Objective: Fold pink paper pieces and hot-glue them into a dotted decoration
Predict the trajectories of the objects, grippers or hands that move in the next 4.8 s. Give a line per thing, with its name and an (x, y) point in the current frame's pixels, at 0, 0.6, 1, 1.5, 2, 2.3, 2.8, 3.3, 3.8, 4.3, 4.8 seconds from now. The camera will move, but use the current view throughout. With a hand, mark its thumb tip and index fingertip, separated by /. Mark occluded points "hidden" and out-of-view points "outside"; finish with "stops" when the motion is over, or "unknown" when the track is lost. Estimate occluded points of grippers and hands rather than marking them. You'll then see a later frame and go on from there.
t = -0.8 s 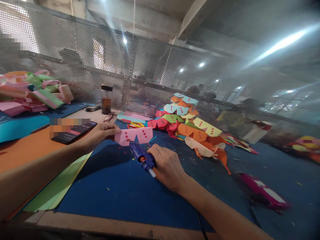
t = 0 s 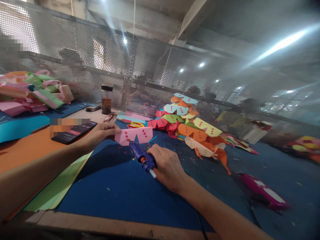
blue hot glue gun: (142, 157) (142, 158) (142, 158) (142, 158) (142, 158) (142, 158) (147, 154) (197, 158) (204, 162) (179, 160) (164, 163)
right hand: (147, 160)/(147, 157) (148, 162)/(146, 158) (148, 162)/(147, 158) (148, 162)/(146, 158) (147, 162)/(147, 158) (147, 161)/(147, 158) (154, 158)/(149, 153) (190, 160)/(192, 158) (195, 166)/(199, 162) (179, 168)/(180, 157) (166, 171)/(167, 159)

